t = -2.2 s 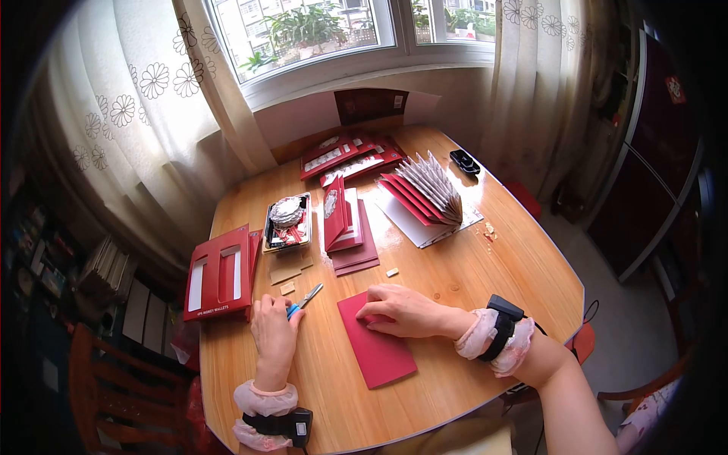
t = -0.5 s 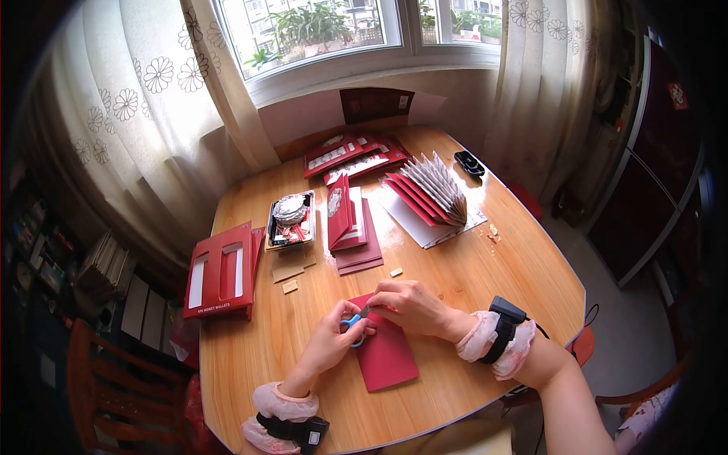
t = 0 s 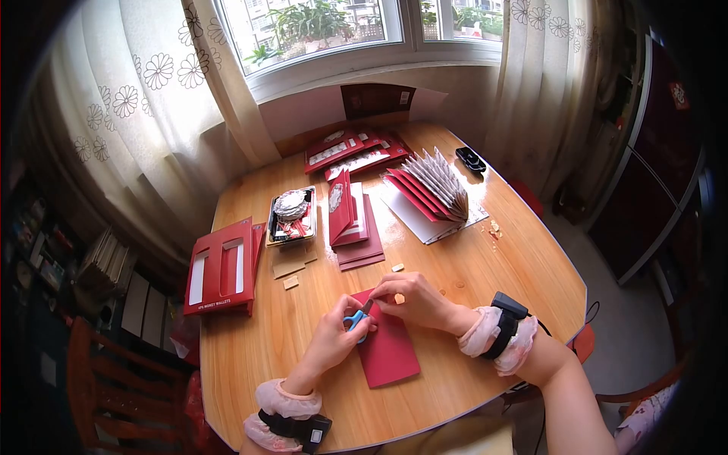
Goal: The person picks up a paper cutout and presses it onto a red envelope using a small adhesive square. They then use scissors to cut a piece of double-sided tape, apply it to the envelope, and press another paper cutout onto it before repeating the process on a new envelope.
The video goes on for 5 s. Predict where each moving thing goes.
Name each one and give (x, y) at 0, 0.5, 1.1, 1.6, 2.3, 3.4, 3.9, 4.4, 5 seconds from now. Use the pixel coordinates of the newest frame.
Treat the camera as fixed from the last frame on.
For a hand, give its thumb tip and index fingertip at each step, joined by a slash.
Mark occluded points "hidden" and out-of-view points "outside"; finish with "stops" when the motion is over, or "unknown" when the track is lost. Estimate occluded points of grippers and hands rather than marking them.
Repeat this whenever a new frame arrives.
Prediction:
blue-handled scissors: (362, 314) (358, 309) (341, 303) (340, 304) (339, 304) (312, 293) (309, 294) (304, 298) (304, 298)
left hand: (371, 318)/(363, 312) (366, 315)/(360, 312) (348, 306)/(342, 305) (346, 306)/(341, 305) (345, 306)/(340, 304) (318, 292)/(313, 291) (311, 293)/(304, 287) (368, 340)/(363, 310) (373, 343)/(365, 315)
right hand: (379, 305)/(375, 298) (378, 304)/(371, 296) (375, 315)/(371, 309) (374, 316)/(371, 310) (373, 315)/(370, 310) (376, 314)/(373, 313) (377, 316)/(374, 317) (382, 309)/(376, 304) (375, 309)/(376, 308)

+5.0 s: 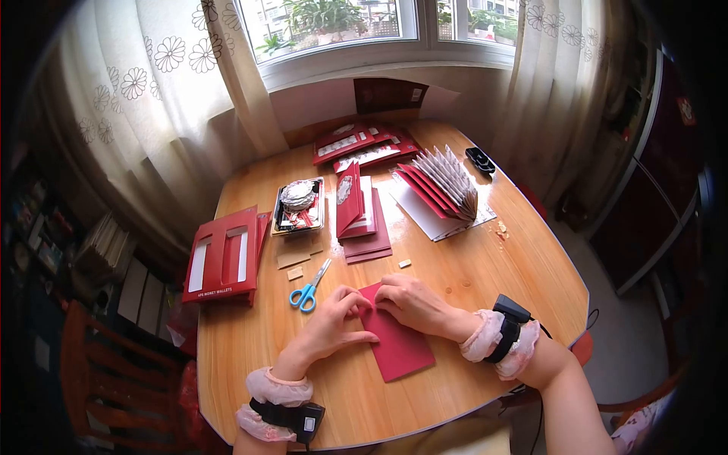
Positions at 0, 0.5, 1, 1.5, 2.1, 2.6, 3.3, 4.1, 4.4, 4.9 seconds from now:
right hand: (381, 305)/(382, 303) (384, 305)/(385, 303) (383, 303)/(384, 302) (382, 307)/(382, 303) (383, 303)/(382, 299) (382, 304)/(381, 300) (382, 302)/(381, 298) (493, 195)/(495, 197) (508, 199)/(506, 202) (496, 202)/(504, 205)

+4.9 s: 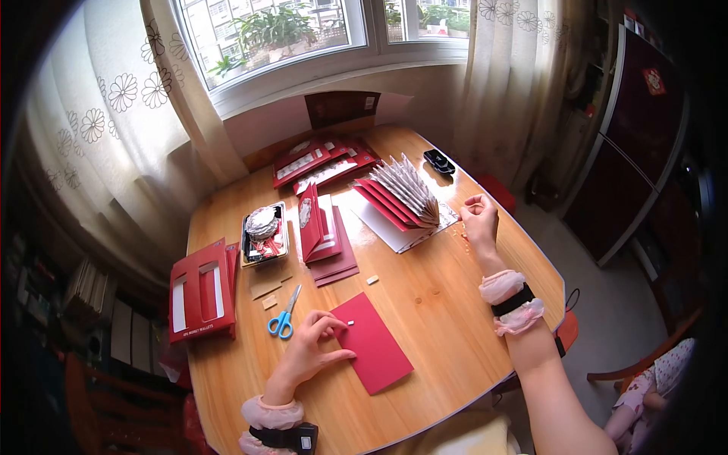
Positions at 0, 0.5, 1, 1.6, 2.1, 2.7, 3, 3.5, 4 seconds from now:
right hand: (457, 205)/(466, 207) (469, 200)/(466, 206) (430, 222)/(430, 230) (368, 337)/(378, 331) (357, 323)/(357, 319) (355, 319)/(354, 317) (356, 319)/(355, 317) (353, 318)/(355, 315) (353, 316)/(355, 311)

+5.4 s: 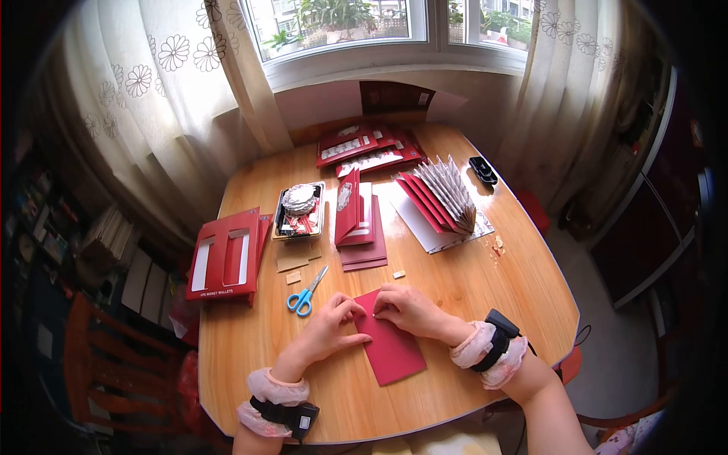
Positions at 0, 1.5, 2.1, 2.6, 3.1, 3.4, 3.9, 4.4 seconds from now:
small stack of round floral paper cutouts: hidden hidden hidden hidden hidden (306, 191) (302, 212) (358, 314)
left hand: (369, 339)/(362, 314) (369, 339)/(362, 315) (321, 268)/(315, 266) (302, 197)/(288, 188) (314, 200)/(294, 180) (311, 200)/(296, 174) (318, 227)/(298, 189) (371, 335)/(363, 289)

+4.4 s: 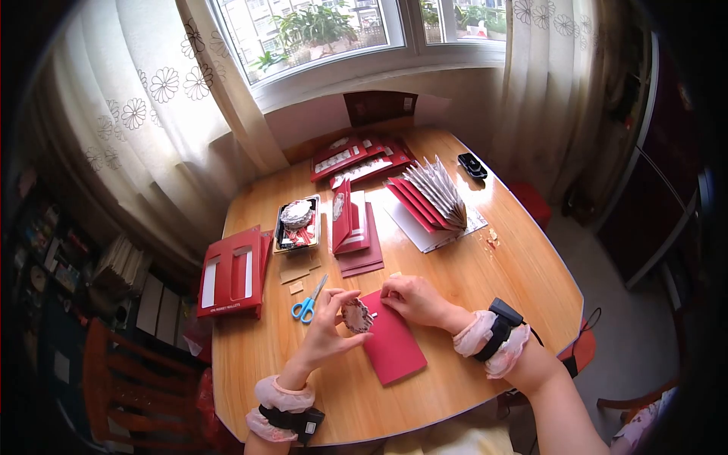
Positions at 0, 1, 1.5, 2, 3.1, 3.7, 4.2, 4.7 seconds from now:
small stack of round floral paper cutouts: (356, 316) (358, 305) (361, 332) (354, 305) (357, 317) (356, 317) (356, 315) (354, 309)
left hand: (370, 335)/(358, 292) (357, 321)/(345, 294) (348, 332)/(359, 326) (351, 312)/(335, 286) (376, 339)/(350, 289) (374, 339)/(350, 288) (370, 335)/(346, 286) (366, 330)/(341, 284)
right hand: (384, 300)/(386, 297) (376, 309)/(373, 302) (374, 326)/(369, 328) (372, 313)/(368, 308) (371, 329)/(366, 318) (369, 330)/(367, 323) (369, 326)/(369, 324) (370, 317)/(371, 319)

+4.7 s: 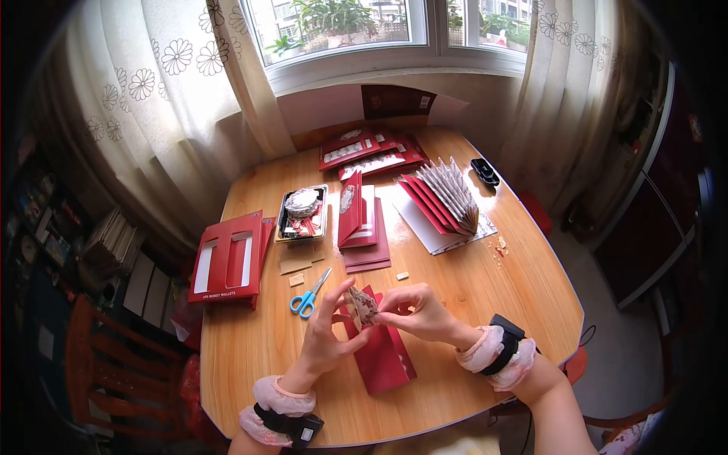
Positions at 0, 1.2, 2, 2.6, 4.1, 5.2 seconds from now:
small stack of round floral paper cutouts: (361, 308) (357, 307) (354, 304) (317, 294) stops
round floral paper cutout: hidden hidden (367, 304) (370, 303) (374, 292) (381, 324)
left hand: (371, 331)/(350, 281) (371, 329)/(352, 281) (369, 325)/(347, 278) (325, 306)/(308, 274) (368, 329)/(349, 284) (373, 346)/(369, 308)
right hand: (377, 318)/(378, 320) (379, 317)/(380, 319) (381, 311)/(380, 313) (387, 305)/(388, 308) (381, 315)/(385, 290) (390, 340)/(381, 312)

